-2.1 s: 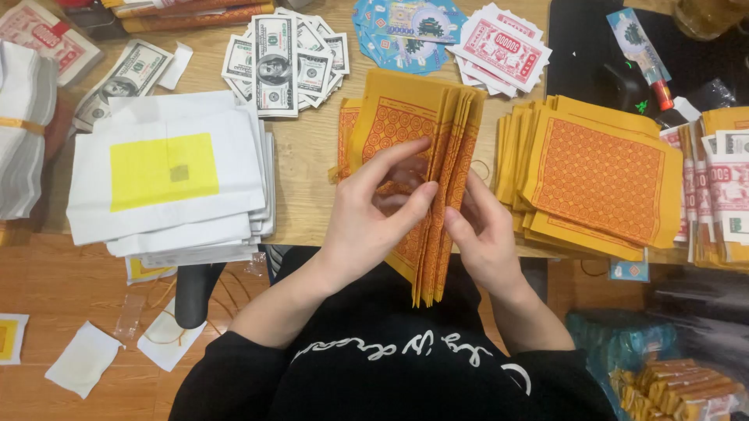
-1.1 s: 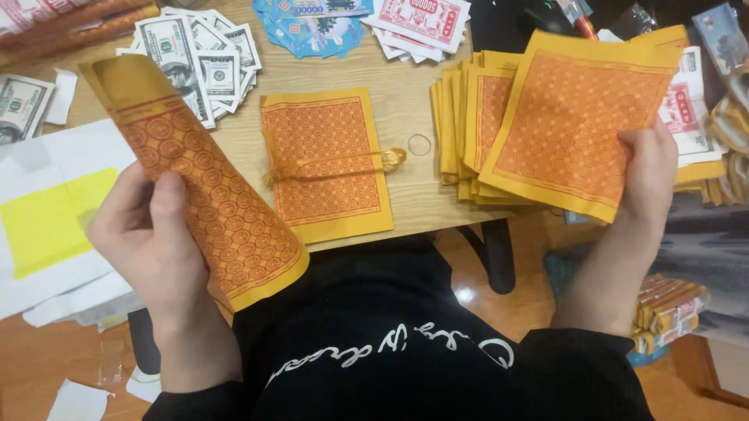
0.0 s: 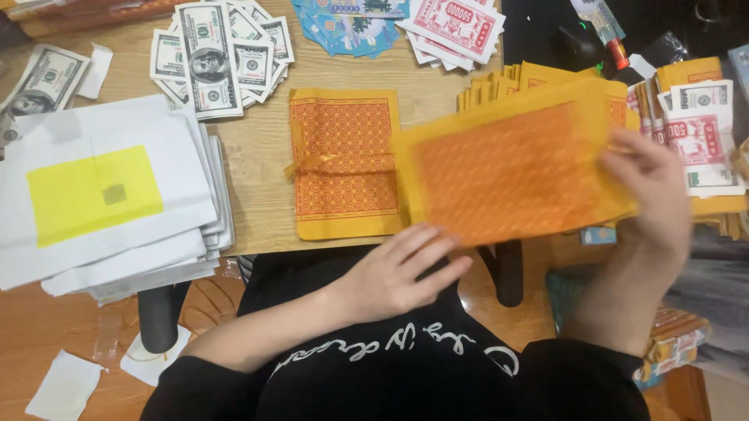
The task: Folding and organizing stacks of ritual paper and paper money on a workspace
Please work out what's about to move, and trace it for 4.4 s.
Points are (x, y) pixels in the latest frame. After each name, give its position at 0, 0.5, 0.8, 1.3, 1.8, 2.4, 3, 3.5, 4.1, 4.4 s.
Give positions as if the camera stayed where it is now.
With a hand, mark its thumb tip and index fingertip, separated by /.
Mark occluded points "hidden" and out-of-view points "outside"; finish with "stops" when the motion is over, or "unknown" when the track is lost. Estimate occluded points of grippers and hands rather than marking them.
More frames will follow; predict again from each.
orange patterned paper sheaf: (513, 164) (578, 138) (573, 146) stops
orange patterned paper sheaf: (344, 161) (344, 161) (344, 161) (344, 161) (360, 160) (420, 222) (466, 296) (431, 277) (389, 238) (368, 134)
orange ribbon tie: (339, 166) (339, 166) (339, 166) (339, 166) (354, 173) (360, 279) (256, 349) (184, 360) (125, 369) (125, 369)
left hand: (444, 280)/(463, 260) (380, 247)/(384, 201) (380, 249)/(380, 208) (293, 199)/(277, 171) (328, 200)/(316, 167) (333, 264)/(367, 225) (234, 352)/(235, 353) (125, 342)/(137, 315) (357, 250)/(373, 223) (379, 208)/(382, 170)
right hand: (600, 156)/(603, 129) (654, 159)/(643, 144) (592, 188)/(584, 163) (418, 215)/(408, 189) (416, 218)/(412, 191) (440, 227)/(501, 183) (551, 299)/(537, 284) (479, 274)/(472, 264) (412, 206)/(434, 146) (395, 227)/(402, 173)

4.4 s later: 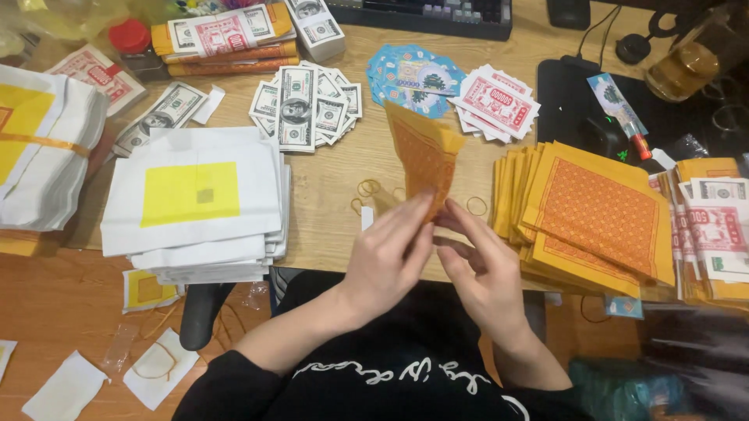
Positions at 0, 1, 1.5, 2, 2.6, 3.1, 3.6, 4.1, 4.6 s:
orange patterned paper sheaf: (426, 170) (437, 191) (429, 203) (425, 210) (423, 207) (422, 208) (423, 210) (424, 209) (428, 214)
left hand: (429, 227)/(437, 195) (449, 237)/(455, 186) (444, 228)/(451, 176) (435, 230)/(442, 177) (434, 222)/(434, 171) (436, 217)/(431, 171) (438, 218)/(431, 171) (434, 217)/(432, 170) (431, 220)/(439, 183)
right hand: (439, 247)/(451, 203) (456, 219)/(472, 183) (448, 225)/(466, 175) (440, 238)/(460, 182) (435, 240)/(455, 183) (433, 241)/(455, 186) (432, 237)/(452, 183) (436, 237)/(453, 186) (464, 227)/(476, 188)

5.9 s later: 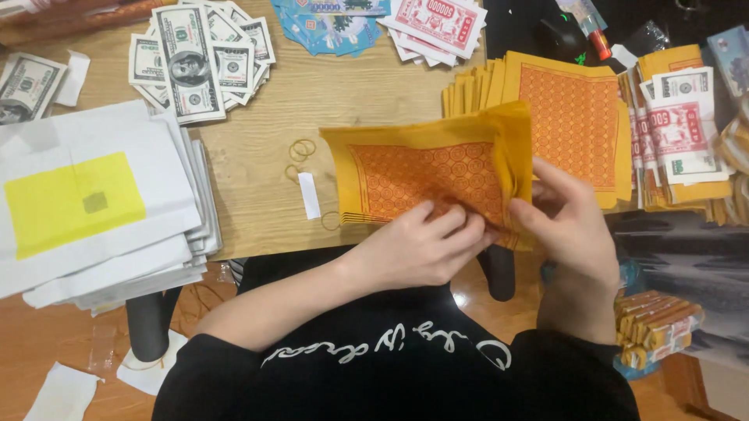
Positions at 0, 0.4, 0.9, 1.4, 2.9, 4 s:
orange patterned paper sheaf: (427, 175) (445, 155) (463, 133) (358, 171) (356, 168) (400, 164)
white paper sheaf with yellow square: (74, 203) (74, 203) (74, 203) (74, 203) (70, 209) (350, 181)
left hand: (474, 247)/(488, 230) (488, 232)/(504, 215) (375, 186)/(395, 171) (146, 227)/(166, 204) (81, 274)/(108, 207) (313, 167)/(302, 144)
right hand: (508, 202)/(501, 161) (509, 195)/(534, 134) (455, 139)/(481, 90) (382, 160)/(379, 146) (386, 160)/(400, 127) (407, 153)/(396, 128)

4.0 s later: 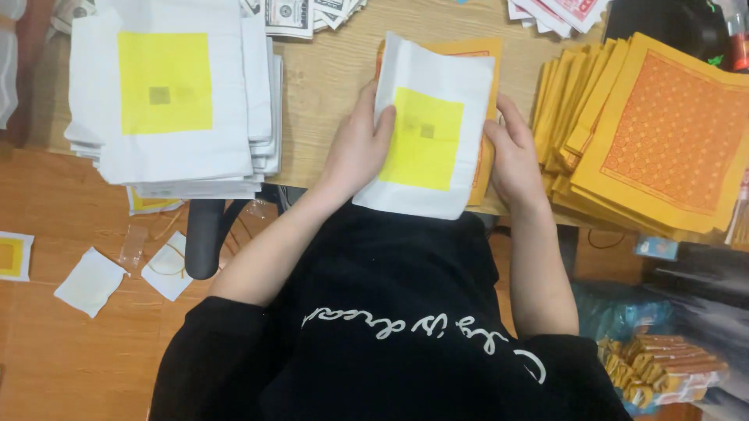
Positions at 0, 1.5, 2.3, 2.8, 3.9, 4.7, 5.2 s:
orange patterned paper sheaf: (482, 129) (472, 53) (505, 68) (493, 81) (415, 165) (386, 127) (399, 134)
white paper sheaf with yellow square: (424, 134) (478, 179) (482, 146) (489, 152) (457, 161) (427, 116) (434, 153)
blue paper banknote: outside outside outside outside outside outside (398, 128)
left hand: (391, 109)/(384, 83) (437, 130)/(420, 137) (398, 135)/(408, 130) (395, 146)/(421, 129) (415, 139)/(428, 142) (369, 85)/(394, 93) (364, 91)/(401, 91)
right hand: (490, 120)/(487, 89) (556, 142)/(532, 96) (545, 176)/(542, 141) (551, 155)/(541, 125) outside outside (417, 128)/(393, 117)

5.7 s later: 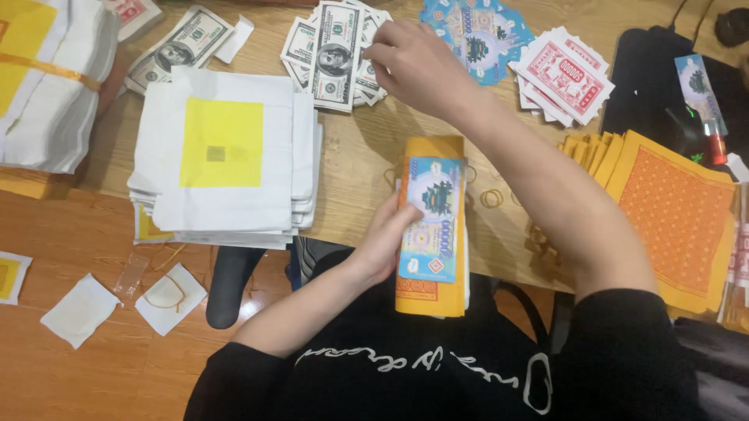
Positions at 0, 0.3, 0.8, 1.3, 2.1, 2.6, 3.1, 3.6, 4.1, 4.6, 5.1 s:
orange patterned paper sheaf: (432, 227) (435, 237) (429, 203) (408, 186) (411, 179) (413, 180) (428, 179) (438, 200) (429, 196) (444, 203) (445, 202)
white paper sheaf with yellow square: (466, 257) (465, 237) (464, 202) (440, 158) (434, 175) (436, 172) (462, 178) (477, 138) (464, 132) (490, 167) (491, 167)
blue paper banknote: (431, 219) (431, 225) (419, 205) (406, 188) (405, 177) (409, 177) (425, 176) (439, 187) (431, 191) (447, 208) (452, 207)
hundred-dollar paper note: (336, 57) (335, 65) (384, 20) (459, 178) (445, 171) (447, 180) (460, 155) hidden hidden hidden hidden
red and white paper note: (565, 77) (565, 77) (565, 77) (565, 77) (554, 66) (558, 64) (514, 112) (467, 193) (439, 196) (439, 216) (439, 215)
left hand: (422, 217)/(431, 195) (425, 222)/(437, 204) (414, 203)/(417, 174) (396, 181)/(400, 149) (398, 172)/(403, 147) (403, 172)/(407, 151) (412, 174)/(407, 155) (422, 188)/(422, 161) (423, 185)/(411, 150) (443, 207)/(436, 171) (451, 207)/(447, 176)
right hand: (375, 63)/(368, 59) (351, 58)/(332, 54) outside/(432, 18) (464, 187)/(462, 208) (564, 74)/(564, 59) (571, 96)/(572, 76) (544, 162)/(520, 77) (495, 232)/(458, 198) (487, 262)/(464, 214) (465, 213)/(474, 200) (454, 211)/(462, 198)

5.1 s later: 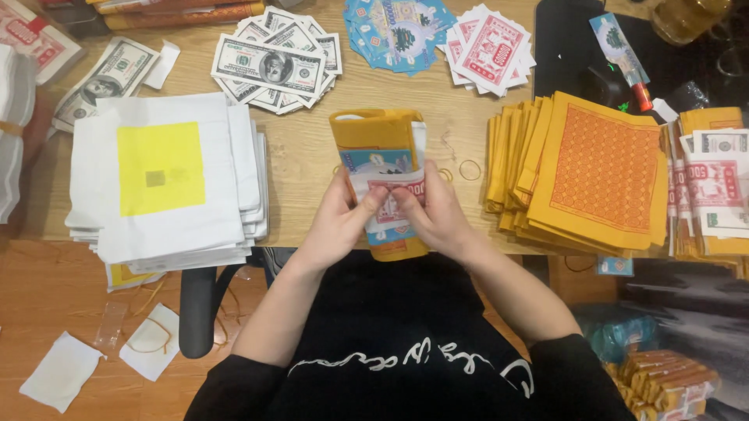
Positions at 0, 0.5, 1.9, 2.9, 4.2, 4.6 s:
orange patterned paper sheaf: (382, 184) (355, 171) (403, 224) (420, 222) (473, 185) (485, 134)
white paper sheaf with yellow square: (418, 143) (385, 129) (436, 187) (458, 190) (479, 201) hidden
blue paper banknote: (380, 185) (352, 170) (397, 222) (417, 222) hidden (487, 138)
red and white paper note: (391, 201) (370, 187) (407, 240) (431, 238) (460, 151) (469, 162)
left hand: (385, 187)/(378, 158) (353, 169)/(351, 149) (403, 215)/(410, 208) (422, 218)/(419, 207) (400, 236)/(438, 181) (431, 166)/(429, 112)
right hand: (394, 191)/(401, 178) (475, 161)/(485, 158) (425, 222)/(424, 208) (455, 225)/(454, 184) (468, 196)/(472, 172) (487, 139)/(501, 119)

